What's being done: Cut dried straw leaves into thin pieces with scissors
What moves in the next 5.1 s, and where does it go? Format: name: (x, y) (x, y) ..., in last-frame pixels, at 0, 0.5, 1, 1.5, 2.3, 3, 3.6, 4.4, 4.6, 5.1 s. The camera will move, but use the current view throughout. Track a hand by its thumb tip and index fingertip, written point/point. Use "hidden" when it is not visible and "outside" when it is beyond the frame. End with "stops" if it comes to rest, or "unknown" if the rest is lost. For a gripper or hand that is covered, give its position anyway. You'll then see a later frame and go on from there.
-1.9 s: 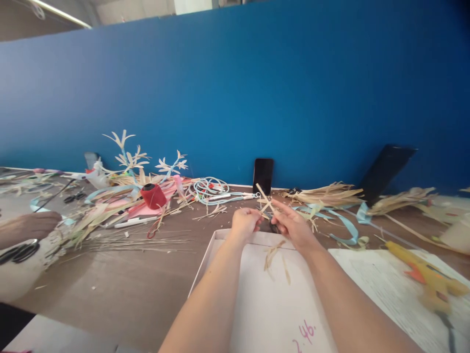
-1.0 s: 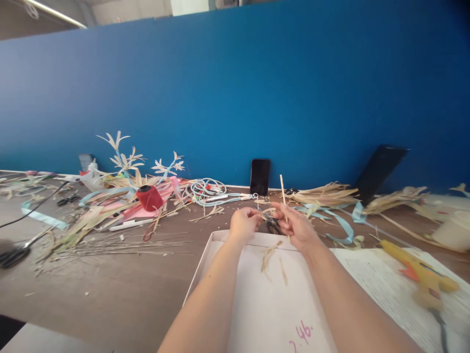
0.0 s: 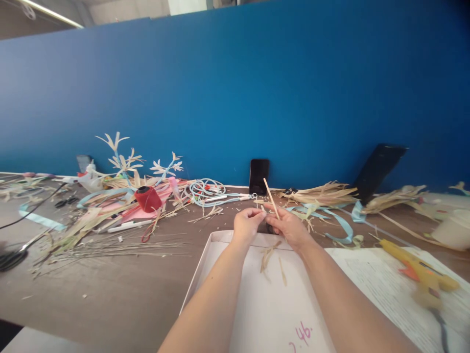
thin wooden stick: (272, 198) (259, 202) (256, 203) (260, 200) (259, 201) (262, 201) (258, 205) (278, 197) (281, 196) (271, 193)
left hand: (265, 212)/(264, 213) (263, 211)/(263, 213) (262, 214)/(262, 218) (263, 215)/(265, 216) (260, 213)/(260, 216) (262, 213)/(261, 216) (265, 216)/(263, 220) (267, 216)/(266, 223) (267, 216)/(266, 221) (262, 216)/(264, 218)
right hand: (268, 216)/(265, 204) (268, 214)/(263, 207) (268, 208)/(265, 224) (270, 207)/(278, 228) (269, 212)/(265, 216) (274, 203)/(270, 225) (267, 209)/(277, 232) (271, 216)/(266, 211) (271, 213)/(270, 215) (272, 208)/(266, 211)

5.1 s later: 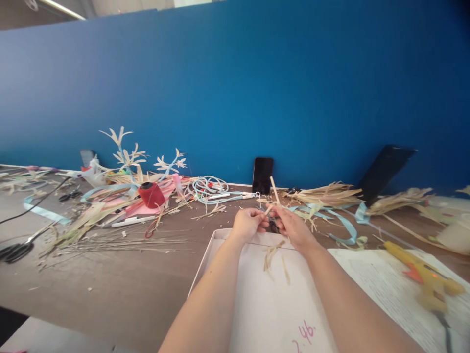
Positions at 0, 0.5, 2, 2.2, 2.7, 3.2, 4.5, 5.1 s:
thin wooden stick: (275, 192) (262, 202) (256, 205) (283, 190) (260, 205) (284, 193) (269, 197) (278, 192)
small split straw piece: (269, 210) (262, 209) (263, 210) (262, 204) (267, 210) (266, 222) hidden hidden
small split straw piece: hidden hidden hidden hidden hidden hidden (254, 252) (261, 213)
left hand: (266, 215)/(267, 217) (263, 210)/(263, 214) (259, 214)/(258, 218) (259, 213)/(258, 217) (264, 214)/(264, 218) (259, 226)/(259, 231) (261, 242)/(259, 242) (255, 208)/(252, 209)
right hand: (277, 208)/(270, 210) (272, 213)/(263, 208) (271, 213)/(263, 207) (286, 204)/(284, 198) (270, 216)/(265, 207) (286, 206)/(284, 199) (278, 210)/(274, 205) (284, 206)/(281, 201)

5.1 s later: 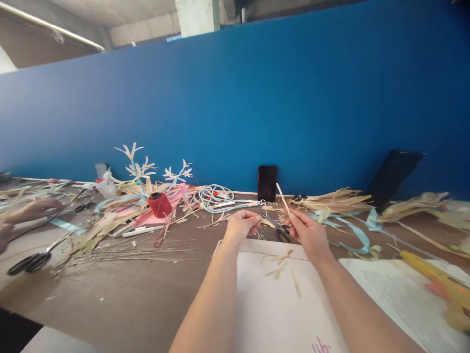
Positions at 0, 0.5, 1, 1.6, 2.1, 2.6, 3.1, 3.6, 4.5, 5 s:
thin wooden stick: (283, 200) (268, 206) (264, 207) (263, 206) (261, 212) (267, 208) (263, 213) (266, 216) (282, 202) (278, 203)
small split straw piece: (267, 222) (264, 209) (269, 213) (268, 215) (266, 216) (268, 210) (270, 220) (272, 217) (268, 256) hidden
left hand: (260, 216)/(258, 218) (258, 213)/(256, 212) (268, 216)/(268, 215) (267, 220)/(270, 224) (264, 222)/(266, 227) (264, 219)/(266, 224) (267, 222)/(267, 228) (268, 223)/(270, 227) (256, 251)/(253, 254) (273, 259)/(279, 261)
right hand: (290, 214)/(286, 209) (277, 220)/(274, 209) (273, 221)/(268, 213) (273, 221)/(268, 214) (272, 223)/(266, 216) (280, 220)/(276, 208) (275, 223)/(269, 215) (278, 225)/(271, 214) (288, 215)/(285, 207) (286, 217)/(282, 210)

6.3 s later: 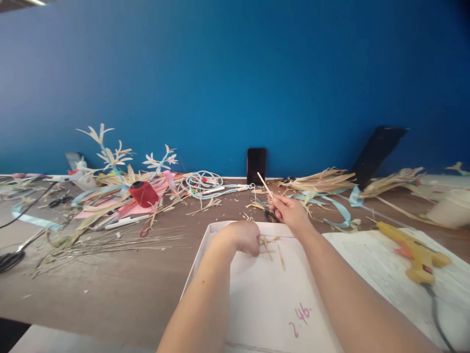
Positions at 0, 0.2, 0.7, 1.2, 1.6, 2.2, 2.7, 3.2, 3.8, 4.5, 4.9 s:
thin wooden stick: (266, 186) (266, 186) (260, 186) (253, 197) (254, 191) (251, 196) (264, 181) (253, 196) (271, 179) (252, 190) (265, 183)
small split straw piece: (264, 245) (265, 240) (254, 199) (258, 205) (260, 202) (258, 204) (260, 199) (259, 201) (261, 197) (258, 201) (253, 237)
left hand: (252, 253)/(257, 253) (258, 238)/(259, 237) (256, 206)/(252, 204) (259, 209)/(259, 208) (261, 209)/(262, 210) (258, 208)/(260, 211) (253, 206)/(256, 211) (255, 205)/(258, 208) (253, 205)/(256, 209) (253, 206)/(253, 211) (241, 235)/(242, 239)
right hand: (273, 198)/(268, 196) (273, 198)/(268, 195) (271, 200)/(265, 194) (263, 207)/(257, 201) (264, 204)/(259, 199) (261, 208)/(255, 201) (274, 198)/(270, 190) (261, 206)/(258, 195) (276, 194)/(275, 187) (265, 203)/(260, 196) (273, 197)/(270, 190)

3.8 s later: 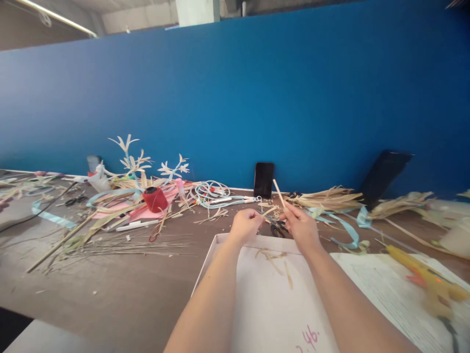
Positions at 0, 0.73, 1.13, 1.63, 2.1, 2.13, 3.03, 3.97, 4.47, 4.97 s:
thin wooden stick: (279, 194) (260, 204) (273, 198) (269, 200) (268, 200) (268, 200) (269, 200) (285, 196) (276, 204) (290, 199)
small split straw piece: (269, 211) (266, 215) (260, 251) hidden hidden hidden hidden hidden hidden hidden
small split straw piece: hidden hidden hidden hidden hidden hidden (260, 252) (269, 222) (268, 223) (262, 215)
left hand: (261, 218)/(264, 223) (261, 219)/(261, 224) (248, 248)/(250, 252) (265, 251)/(273, 255) (263, 259)/(267, 261) (263, 256)/(267, 259) (262, 246)/(264, 245) (266, 225)/(266, 226) (265, 225)/(264, 229) (265, 218)/(266, 220)
right hand: (284, 209)/(283, 202) (273, 217)/(267, 210) (281, 212)/(277, 205) (277, 214)/(272, 207) (276, 214)/(271, 209) (276, 214)/(271, 210) (277, 214)/(271, 209) (282, 211)/(278, 209) (272, 223)/(273, 216) (279, 211)/(280, 205)

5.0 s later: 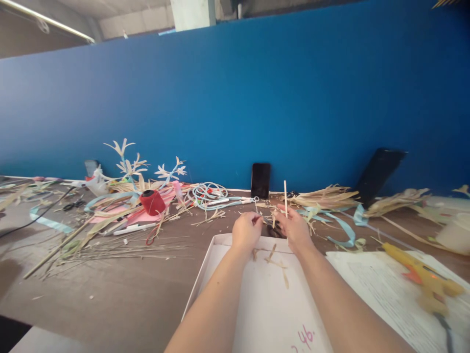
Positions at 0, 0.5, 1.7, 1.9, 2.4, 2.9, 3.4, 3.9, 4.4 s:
thin wooden stick: (286, 199) (291, 193) (257, 204) (255, 206) (255, 208) (257, 209) (252, 206) (269, 197) (255, 210)
small split straw piece: (258, 216) (274, 218) (262, 213) (261, 214) (263, 214) (259, 212) (260, 210) (263, 210) (263, 214)
left hand: (261, 218)/(262, 220) (274, 222)/(272, 223) (263, 219)/(265, 220) (262, 218)/(265, 221) (259, 219)/(263, 224) (257, 218)/(257, 224) (257, 216)/(260, 220) stops
right hand: (275, 211)/(277, 205) (278, 209)/(279, 201) (267, 217)/(262, 210) (266, 218)/(261, 212) (265, 219)/(260, 213) (271, 219)/(262, 209) (264, 216)/(261, 205) (277, 212)/(273, 204) (266, 221)/(259, 213)

